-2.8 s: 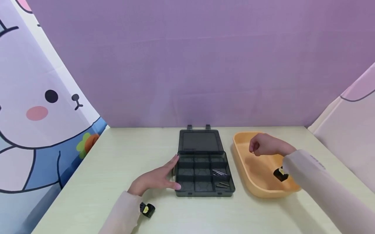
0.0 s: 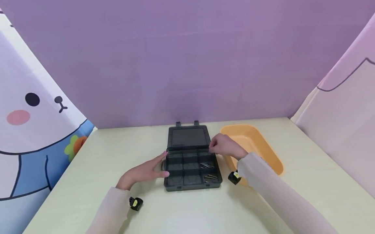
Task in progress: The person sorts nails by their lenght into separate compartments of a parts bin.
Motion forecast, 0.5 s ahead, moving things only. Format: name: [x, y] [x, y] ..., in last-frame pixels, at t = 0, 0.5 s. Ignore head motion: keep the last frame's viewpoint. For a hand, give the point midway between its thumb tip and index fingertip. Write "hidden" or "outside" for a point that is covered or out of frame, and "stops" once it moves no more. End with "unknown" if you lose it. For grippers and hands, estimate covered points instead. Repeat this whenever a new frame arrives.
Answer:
left hand: [167, 162] [159, 131]
right hand: [209, 151] [208, 140]

